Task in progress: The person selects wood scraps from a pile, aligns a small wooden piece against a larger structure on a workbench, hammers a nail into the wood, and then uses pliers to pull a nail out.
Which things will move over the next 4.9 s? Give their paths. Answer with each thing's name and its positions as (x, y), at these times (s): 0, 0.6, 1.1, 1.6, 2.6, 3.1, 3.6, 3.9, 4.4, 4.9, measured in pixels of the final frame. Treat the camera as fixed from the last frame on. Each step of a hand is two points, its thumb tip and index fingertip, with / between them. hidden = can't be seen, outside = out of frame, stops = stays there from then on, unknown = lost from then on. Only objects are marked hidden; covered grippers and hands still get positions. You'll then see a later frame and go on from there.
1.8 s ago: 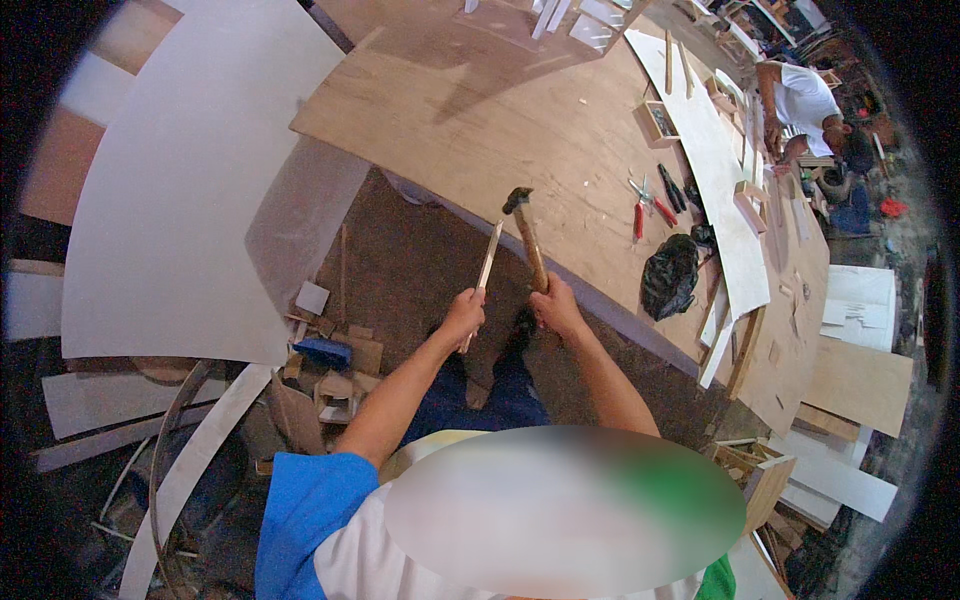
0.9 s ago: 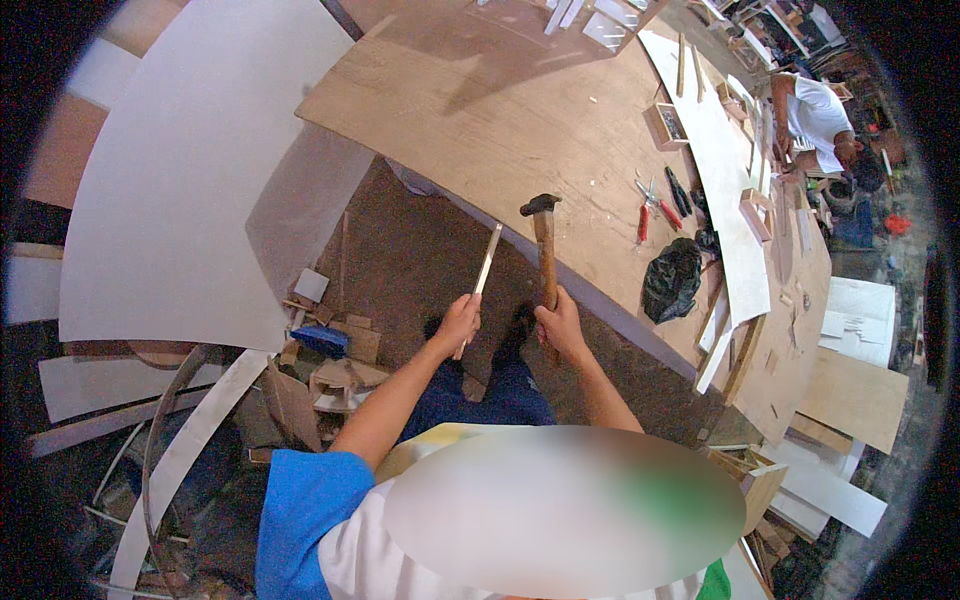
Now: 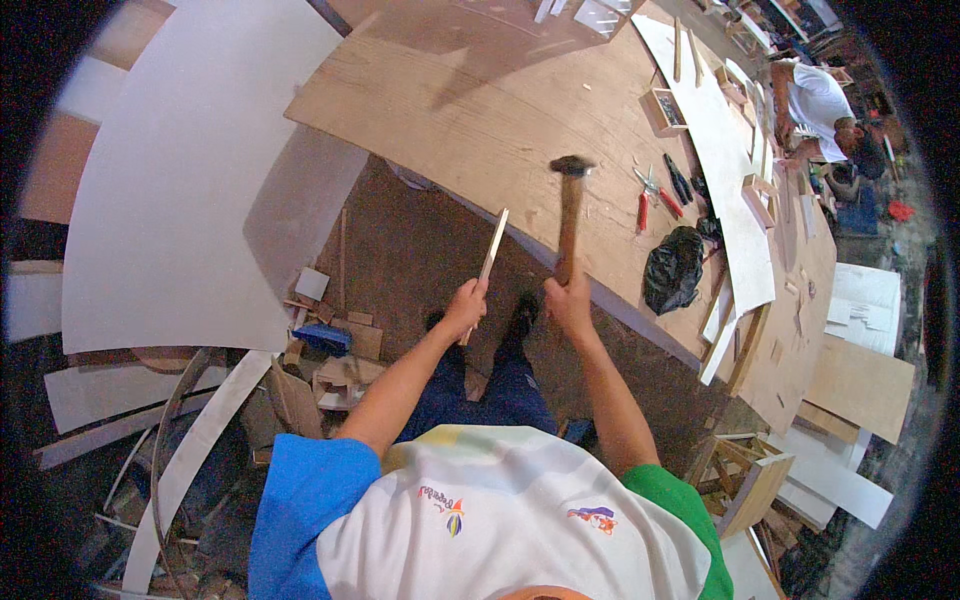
wooden-handled claw hammer: (569, 232) (534, 249) (540, 247) (573, 239) (570, 259) (593, 218) (616, 178) (588, 180) (557, 244) (538, 247)
thin pale wood strip: (485, 276) (482, 273) (489, 281) (484, 286) (495, 276) (506, 268) (523, 267) (515, 273) (473, 282) (473, 275)
left hand: (484, 279)/(483, 297) (483, 279)/(482, 295) (488, 284)/(491, 302) (485, 290)/(486, 306) (494, 304)/(480, 307) (502, 296)/(494, 278) (507, 295)/(503, 274) (497, 298)/(496, 287) (472, 282)/(478, 298) (474, 270)/(475, 288)
right hand: (545, 285)/(550, 269) (538, 287)/(542, 273) (539, 291)/(542, 279) (559, 286)/(562, 268) (556, 293)/(561, 284) (574, 250)/(581, 245) (595, 226)/(603, 213) (583, 232)/(590, 220) (552, 276)/(562, 276) (533, 285)/(543, 282)

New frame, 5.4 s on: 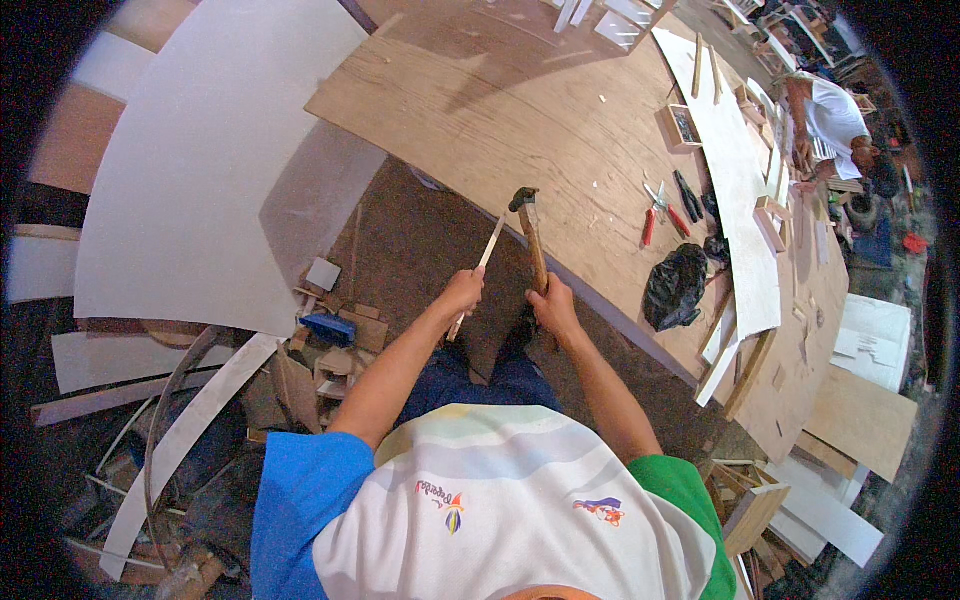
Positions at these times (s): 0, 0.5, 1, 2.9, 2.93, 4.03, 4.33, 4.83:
wooden-handled claw hammer: (535, 252) (538, 246) (564, 239) (540, 246) (545, 245) (564, 235) (553, 249) (549, 249)
thin pale wood strip: (478, 274) (477, 279) (464, 294) (478, 275) stops
left hand: (483, 267)/(482, 287) (482, 272)/(479, 293) (466, 291)/(463, 309) (480, 275)/(475, 290) (479, 277)/(475, 292) (471, 273)/(478, 298) (474, 278)/(474, 300) (477, 268)/(474, 296)
right hand: (530, 293)/(541, 283) (534, 290)/(546, 281) (556, 284)/(564, 275) (551, 288)/(555, 272) (552, 287)/(557, 271) (561, 276)/(565, 268) (555, 288)/(559, 282) (550, 288)/(554, 278)

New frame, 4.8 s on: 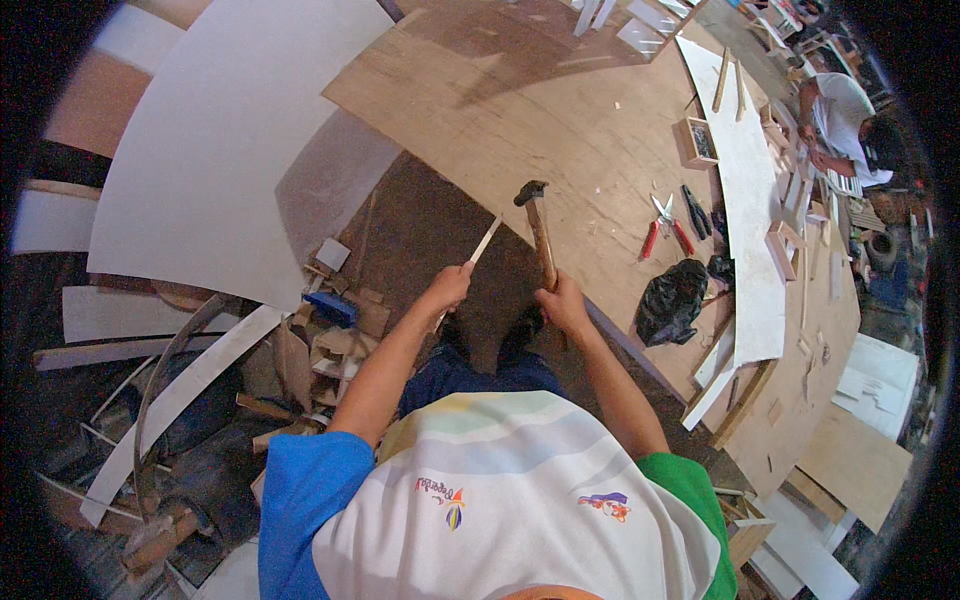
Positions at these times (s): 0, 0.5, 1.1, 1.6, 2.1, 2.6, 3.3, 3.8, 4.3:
wooden-handled claw hammer: (543, 250) (538, 249) (534, 263) (535, 251) (519, 234) (460, 176) (396, 73) (378, 67) (381, 72)
thin pale wood strip: (465, 273) (464, 275) (457, 269) (463, 253) (437, 228) (363, 137) (357, 102) (360, 105) (365, 106)
left hand: (469, 263)/(464, 290) (465, 269)/(461, 295) (459, 268)/(459, 280) (467, 249)/(465, 264) (440, 225)/(444, 234) (361, 134)/(372, 146) (355, 96)/(365, 112) (357, 96)/(367, 112) (361, 103)/(373, 116)
right hand: (540, 289)/(545, 280) (538, 288)/(543, 278) (537, 299)/(541, 287) (532, 288)/(538, 279) (519, 271)/(523, 261) (460, 212)/(465, 206) (397, 92)/(405, 88) (382, 80)/(390, 75) (386, 85)/(393, 79)

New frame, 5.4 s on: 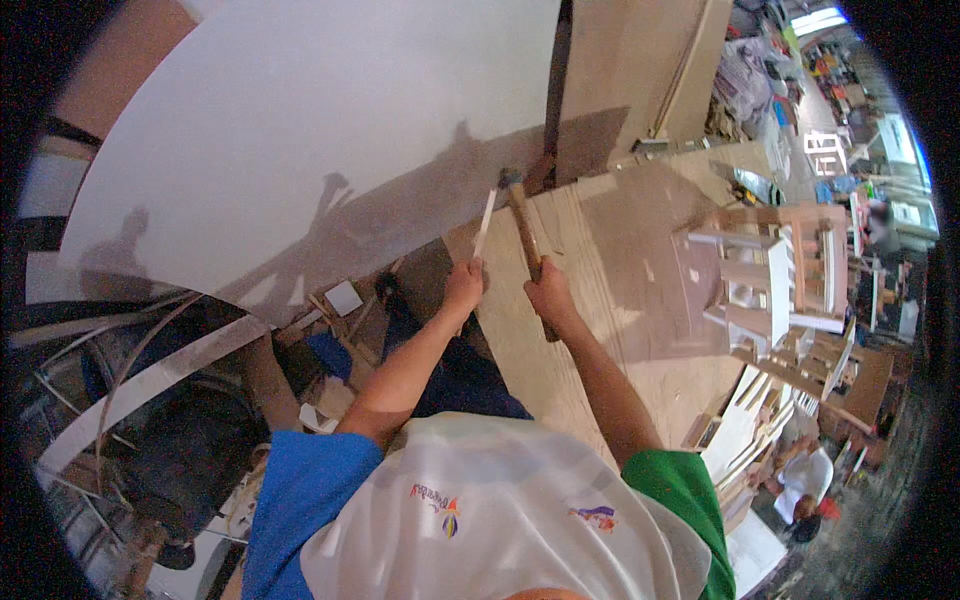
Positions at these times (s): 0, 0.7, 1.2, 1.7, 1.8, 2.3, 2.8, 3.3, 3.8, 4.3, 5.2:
wooden-handled claw hammer: (530, 249) (526, 242) (525, 248) (527, 254) (542, 235) (533, 236) (532, 230) (537, 235) (521, 251) (524, 258) (566, 252)
left hand: (477, 255)/(476, 273) (476, 262)/(476, 277) (477, 265)/(476, 282) (478, 267)/(476, 283) (477, 265)/(476, 280) (472, 264)/(476, 282) (474, 267)/(474, 283) (470, 265)/(472, 281) (471, 264)/(470, 282) (470, 263)/(471, 280) (474, 275)/(466, 282)
right hand: (532, 275)/(541, 267) (530, 273)/(539, 266) (531, 276)/(540, 265) (533, 282)/(541, 269) (534, 276)/(543, 264) (529, 275)/(540, 268) (530, 270)/(541, 263) (537, 271)/(545, 261) (525, 277)/(536, 266) (531, 279)/(541, 268) (556, 287)/(565, 278)

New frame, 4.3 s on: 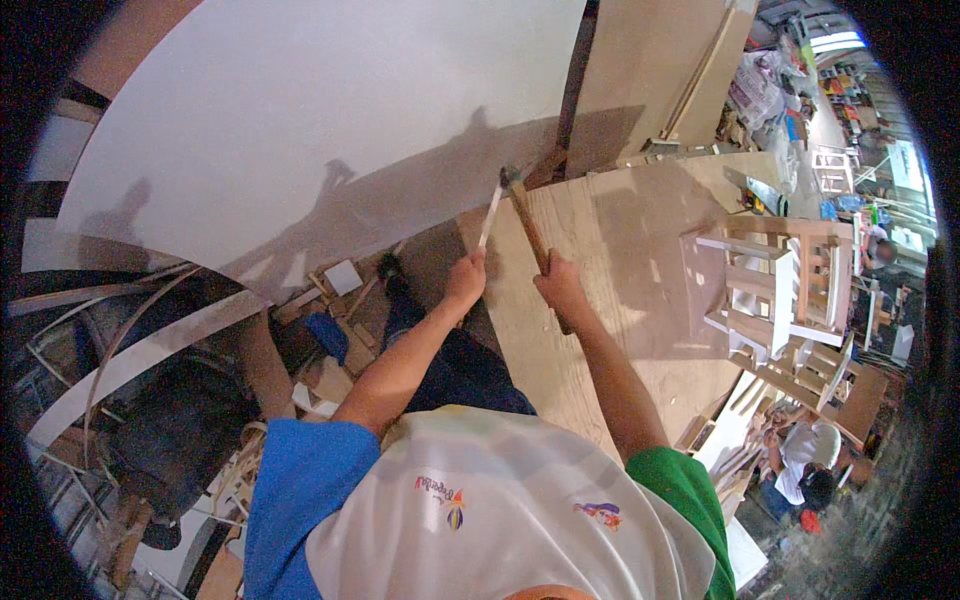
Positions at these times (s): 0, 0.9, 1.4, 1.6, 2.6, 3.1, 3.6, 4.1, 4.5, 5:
wooden-handled claw hammer: (537, 246) (579, 243) (573, 264) (567, 270) (560, 265) (552, 271) (542, 256) (555, 259) (568, 235) (564, 229)
thin pale wood strip: (480, 250) (478, 254) (491, 259) (503, 273) (485, 291) (478, 263) (482, 248) (498, 233) (509, 219) (507, 224)
left hand: (481, 248)/(480, 265) (484, 261)/(475, 267) (493, 278)/(481, 268) (506, 286)/(497, 277) (492, 281)/(491, 296) (482, 249)/(477, 274) (488, 235)/(479, 246) (506, 229)/(501, 214) (519, 218)/(517, 197) (520, 215)/(525, 189)
right hand: (543, 268)/(553, 258) (566, 277)/(576, 269) (572, 285)/(586, 276) (575, 245)/(578, 235) (558, 295)/(573, 283) (540, 299)/(549, 296) (530, 282)/(541, 280) (544, 288)/(553, 287) (556, 263)/(568, 256) (558, 258)/(573, 234)

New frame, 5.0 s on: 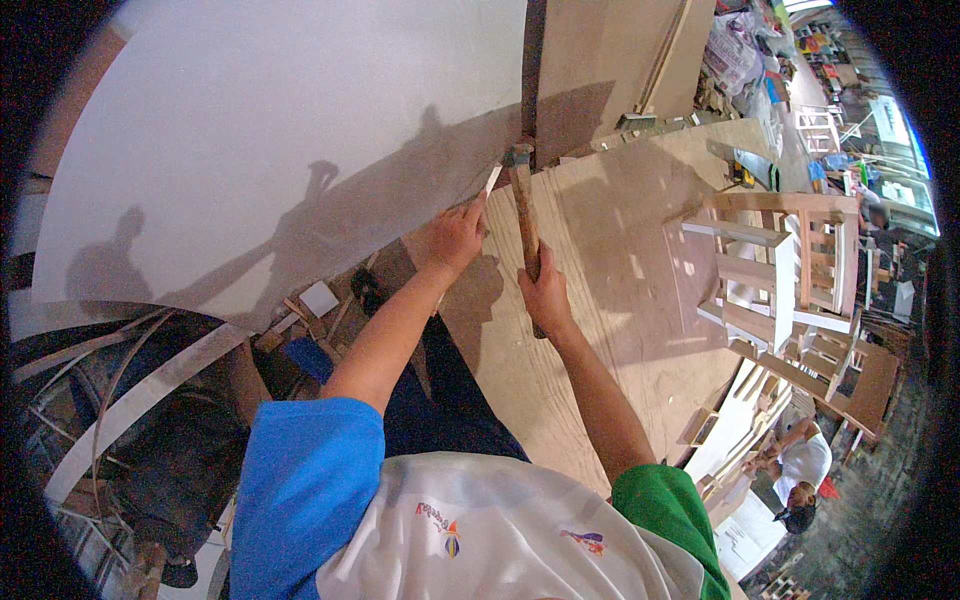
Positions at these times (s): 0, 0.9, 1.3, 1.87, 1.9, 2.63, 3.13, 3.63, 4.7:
wooden-handled claw hammer: (528, 237) (540, 230) (543, 231) (554, 247) (554, 246) (548, 250) (548, 245) (548, 249) (565, 238)
left hand: (480, 223)/(482, 194) (484, 221)/(485, 201) (482, 224)/(484, 207) (497, 233)/(496, 218) (494, 233)/(495, 217) (493, 229)/(496, 212) (495, 231)/(495, 216) stops
right hand: (524, 270)/(540, 241) (537, 271)/(553, 237) (535, 272)/(549, 245) (543, 286)/(559, 260) (543, 286)/(559, 260) (545, 285)/(558, 262) (549, 279)/(561, 263) (550, 281)/(561, 263) (554, 280)/(567, 258)

